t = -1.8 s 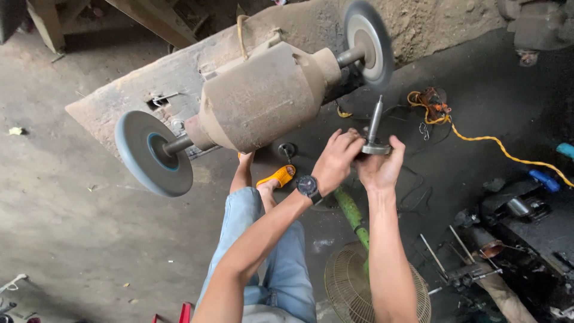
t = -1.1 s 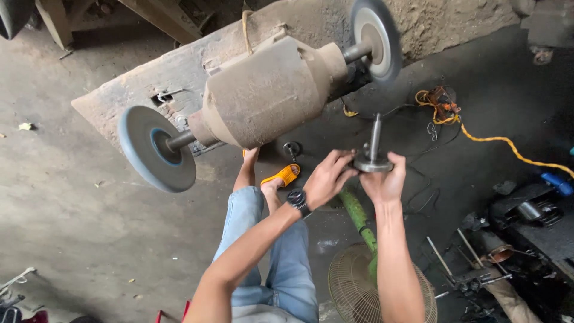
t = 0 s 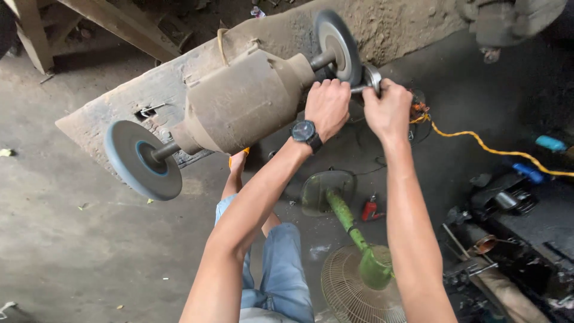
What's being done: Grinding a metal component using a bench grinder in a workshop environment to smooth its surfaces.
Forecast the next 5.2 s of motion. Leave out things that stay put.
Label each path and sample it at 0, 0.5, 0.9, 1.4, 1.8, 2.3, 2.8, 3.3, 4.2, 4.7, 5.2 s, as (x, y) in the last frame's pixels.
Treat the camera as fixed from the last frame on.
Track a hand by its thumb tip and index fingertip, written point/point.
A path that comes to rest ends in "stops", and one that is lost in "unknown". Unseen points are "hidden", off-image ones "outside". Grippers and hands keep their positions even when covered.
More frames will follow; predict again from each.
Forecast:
metal crankshaft half (disc with shaft): (369, 83) (371, 83) (377, 87) (369, 92) (368, 91) (371, 88) (360, 100) (335, 152) (346, 108) (330, 99) (342, 101)
left hand: (345, 97)/(341, 92) (349, 97)/(343, 94) (348, 98)/(343, 96) (347, 98)/(342, 97) (346, 98)/(340, 97) (347, 99)/(342, 96) (343, 109)/(338, 110) (326, 153)/(325, 149) (335, 114)/(332, 104) (325, 108)/(322, 110) (330, 110)/(332, 116)
right hand: (368, 88)/(373, 96) (365, 98)/(375, 87) (375, 102)/(378, 107) (367, 106)/(368, 108) (363, 106)/(365, 107) (371, 101)/(376, 105) (360, 105)/(362, 109) (344, 159)/(349, 153) (338, 120)/(339, 128) (323, 111)/(325, 117) (333, 105)/(334, 111)

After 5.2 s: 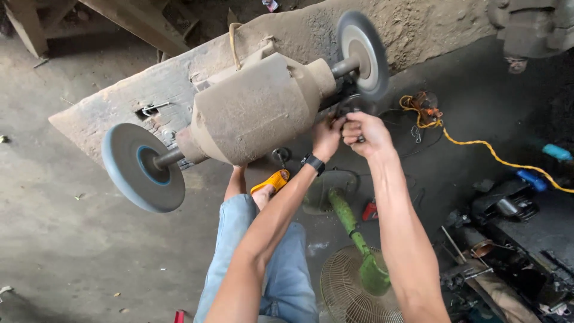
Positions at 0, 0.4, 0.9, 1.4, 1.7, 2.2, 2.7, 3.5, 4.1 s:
metal crankshaft half (disc with shaft): (355, 109) (372, 126) (346, 107) (385, 144) (389, 109) (387, 107) (361, 121) (374, 116) (364, 113)
left hand: (341, 118)/(342, 124) (360, 125)/(356, 115) (339, 118)/(331, 114) (355, 138)/(362, 132) (362, 113)/(366, 110) (360, 114)/(365, 112) (337, 131)/(338, 132) (358, 114)/(361, 115) (360, 116)/(356, 116)
right hand: (346, 115)/(347, 122) (365, 132)/(364, 140) (344, 127)/(345, 130) (377, 154)/(385, 133) (361, 117)/(386, 105) (367, 115)/(388, 108) (353, 137)/(363, 122) (370, 116)/(366, 109) (388, 101)/(371, 98)

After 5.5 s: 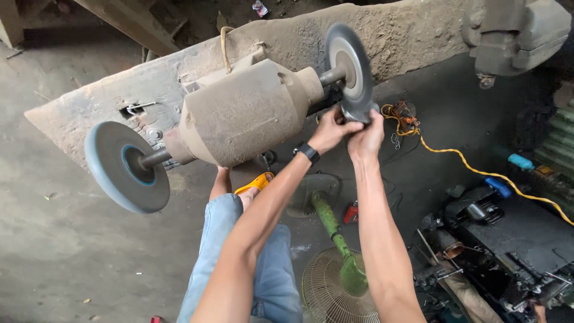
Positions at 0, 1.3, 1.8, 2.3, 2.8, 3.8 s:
metal crankshaft half (disc with shaft): (359, 111) (296, 154) (211, 221) (212, 266) (213, 241) (96, 250)
metal crankshaft half (disc with shaft): (267, 158) (267, 158) (267, 158) (267, 158) (267, 158) (244, 293)
left hand: (364, 128)/(354, 105) (288, 148)/(293, 149) (203, 220)/(212, 214) (207, 265)/(214, 258) (212, 236)/(214, 228) (111, 240)/(104, 240)
right hand: (370, 106)/(369, 105) (320, 192)/(324, 186) unknown

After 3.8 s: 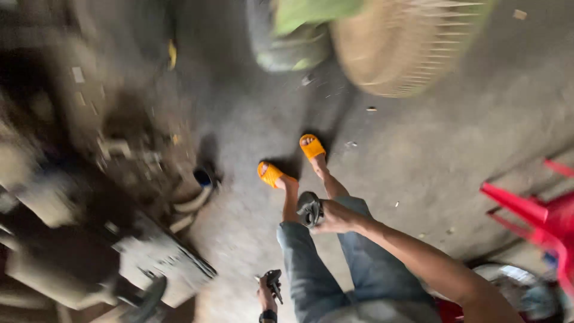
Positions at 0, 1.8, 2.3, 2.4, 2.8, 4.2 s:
metal crankshaft half (disc with shaft): (273, 284) hidden hidden hidden outside hidden
metal crankshaft half (disc with shaft): (309, 209) hidden hidden hidden outside hidden

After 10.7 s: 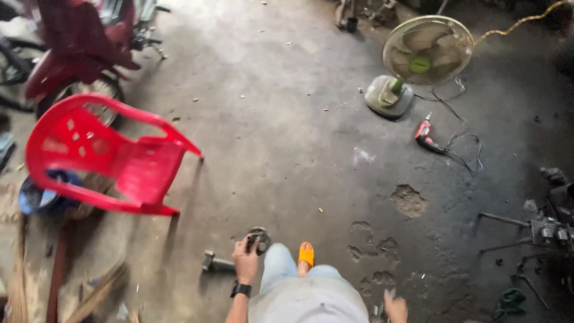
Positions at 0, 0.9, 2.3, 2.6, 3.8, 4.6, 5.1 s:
shiny crankshaft half with splined shaft: (257, 240) (270, 34) outside outside outside outside outside
shiny crankshaft half with bearing: (380, 312) (327, 173) (370, 57) stops
left hand: (257, 241)/(252, 233) (268, 32)/(268, 32) outside outside outside outside outside
right hand: (384, 288)/(393, 303) (329, 159)/(330, 174) (361, 58)/(369, 62) (375, 5)/(373, 9) outside outside outside

